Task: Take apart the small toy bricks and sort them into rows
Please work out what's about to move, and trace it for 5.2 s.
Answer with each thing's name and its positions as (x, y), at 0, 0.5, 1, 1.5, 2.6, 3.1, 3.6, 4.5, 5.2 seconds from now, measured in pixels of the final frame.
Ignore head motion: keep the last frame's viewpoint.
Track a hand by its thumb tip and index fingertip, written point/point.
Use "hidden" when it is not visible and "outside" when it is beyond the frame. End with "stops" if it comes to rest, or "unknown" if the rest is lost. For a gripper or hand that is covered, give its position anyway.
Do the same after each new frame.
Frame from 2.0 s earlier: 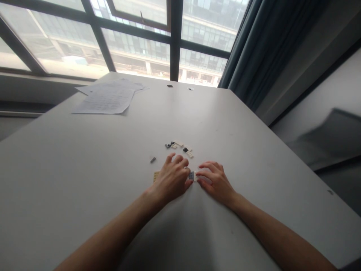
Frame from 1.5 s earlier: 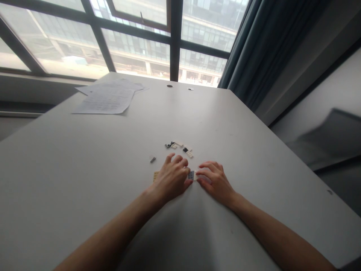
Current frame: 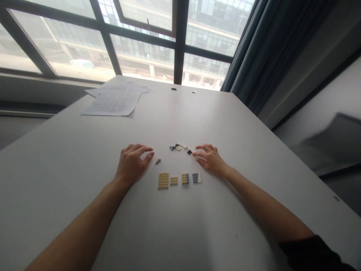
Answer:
small gray brick: (158, 161) (158, 161) (158, 161) (158, 161) (159, 160) (164, 161) (163, 161) (179, 164) (187, 166)
small gray brick: (171, 148) (171, 148) (171, 148) (171, 148) (171, 148) (171, 148) (170, 147) (190, 163) (190, 166)
white studded plate: (195, 157) (197, 162) (203, 176) stops
left hand: (152, 152)/(152, 151) (154, 153)/(153, 154) (154, 154)/(154, 154) (155, 154)/(155, 155) (159, 162)/(157, 162) (160, 156)/(162, 154) (167, 162)/(162, 161) (182, 165)/(180, 163) (186, 165)/(188, 166)
right hand: (198, 160)/(193, 155) (198, 163)/(196, 158) (207, 179)/(205, 173) (205, 181)/(204, 173) (207, 176)/(205, 170) (199, 162)/(197, 157) (172, 150)/(168, 148) (192, 167)/(189, 164) (193, 166)/(190, 165)

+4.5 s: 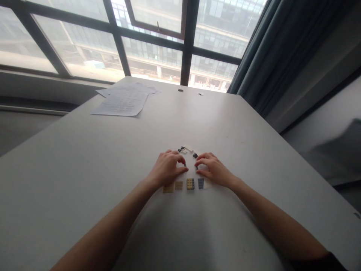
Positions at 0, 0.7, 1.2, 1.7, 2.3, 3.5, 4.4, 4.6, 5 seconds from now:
small gray brick: (186, 167) (194, 170) (194, 170) (196, 171) (200, 175) stops
small gray brick: (196, 166) (196, 170) (197, 170) (199, 171) (202, 175) stops
left hand: (188, 168)/(186, 166) (192, 168)/(194, 169) (193, 168)/(193, 167) (189, 161)/(188, 161) (189, 162)/(188, 162) (167, 149)/(168, 150) (180, 153)/(180, 146) (183, 155)/(183, 150) (186, 155)/(187, 148)
right hand: (198, 171)/(195, 167) (199, 170)/(196, 168) (199, 170)/(196, 167) (204, 170)/(196, 172) (209, 174)/(199, 175) (190, 149)/(191, 145) (185, 151)/(185, 153) (185, 153)/(187, 154) (188, 151)/(190, 151)

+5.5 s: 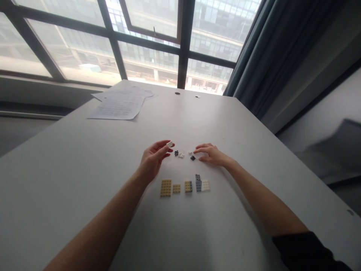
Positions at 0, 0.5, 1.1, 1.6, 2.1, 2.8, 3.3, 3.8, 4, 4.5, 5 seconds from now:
smooth white tile: (170, 144) (171, 145) (204, 198) stops
smooth white tile: (195, 154) (201, 152) (208, 199) stops
small white square brick: (190, 154) (190, 154) (190, 154) (190, 154) (190, 154) (190, 154) (190, 154) (190, 152) (192, 153) (205, 176) (205, 178)
left hand: (170, 147)/(170, 142) (170, 147)/(171, 144) (203, 207)/(200, 207) (204, 218)/(205, 211) (204, 217)/(205, 208) (204, 214)/(207, 205) (174, 158)/(174, 152) (179, 159)/(181, 158) stops
right hand: (200, 159)/(193, 153) (203, 153)/(200, 153) (213, 203)/(210, 194) (215, 209)/(210, 205) (215, 206)/(210, 202) (216, 204)/(210, 199) (211, 173)/(207, 165) (194, 153)/(189, 151) (194, 153)/(191, 152) (207, 174)/(206, 175) (207, 177)/(206, 177)

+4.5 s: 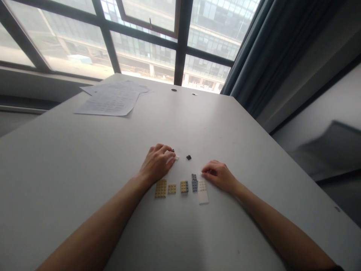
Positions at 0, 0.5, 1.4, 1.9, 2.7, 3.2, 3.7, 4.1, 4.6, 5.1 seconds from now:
small white clip pieces: (177, 157) (177, 157) (177, 157) (177, 157) (178, 160) (200, 167) (201, 170) stops
black square plate: (189, 157) (189, 157) (189, 157) (189, 157) (189, 157) (189, 157) (189, 157) (189, 157) (191, 162) (192, 169)
left hand: (175, 159)/(176, 158) (175, 159)/(176, 158) (175, 159)/(175, 159) (166, 154)/(171, 149) (166, 152)/(168, 150) (167, 152)/(168, 151) unknown
right hand: (203, 174)/(203, 174) (204, 177)/(202, 177) (195, 177)/(193, 176) (189, 159)/(182, 156) (181, 159)/(178, 159) (204, 166)/(202, 166) (202, 167)/(201, 169) (196, 158)/(192, 154) (193, 163)/(190, 162) (194, 170)/(192, 169)

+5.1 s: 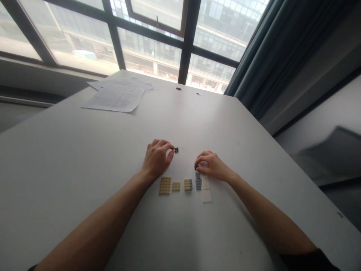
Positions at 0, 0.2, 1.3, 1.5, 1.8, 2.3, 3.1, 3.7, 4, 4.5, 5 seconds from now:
small black clip pieces: (177, 150) (176, 150) (180, 157) (181, 158) (181, 158) (180, 157) (195, 160) stops
left hand: (173, 150)/(174, 150) (175, 153)/(177, 147) (177, 155)/(179, 156) (177, 156)/(178, 158) (177, 157)/(179, 158) (177, 154)/(178, 155) (177, 155)/(178, 156) (177, 155)/(178, 156) (177, 155)/(178, 156) (177, 155)/(178, 156) (176, 152)/(177, 154)
right hand: (198, 169)/(196, 167) (198, 168)/(196, 165) (192, 158)/(188, 155) (185, 159)/(182, 156) (184, 159)/(181, 157) (181, 159)/(180, 157) (197, 161)/(196, 161) (200, 157)/(197, 158) (197, 158)/(194, 160) (197, 160)/(194, 161) (215, 158)/(212, 159)

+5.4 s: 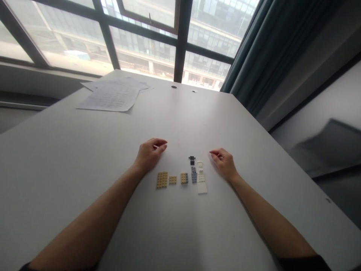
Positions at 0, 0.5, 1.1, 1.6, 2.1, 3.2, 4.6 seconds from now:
small white clip pieces: (200, 165) (200, 164) (233, 160) stops
black square plate: (192, 163) (192, 163) (192, 163) (192, 163) (192, 162) (228, 163) (227, 163)
small black clip pieces: (192, 158) (192, 158) (192, 158) (192, 158) (193, 158) (229, 158) (226, 159)
left hand: (167, 145)/(166, 143) (161, 156)/(161, 154) (165, 160)/(167, 156) (184, 174)/(192, 161) (188, 179)/(197, 162) (236, 173)/(233, 157) (167, 164)/(170, 155)
right hand: (212, 154)/(209, 154) (210, 170)/(200, 164) (242, 166)/(233, 161) (222, 166)/(217, 158) (245, 175)/(240, 168) (246, 173)/(241, 169) (235, 177)/(234, 168)

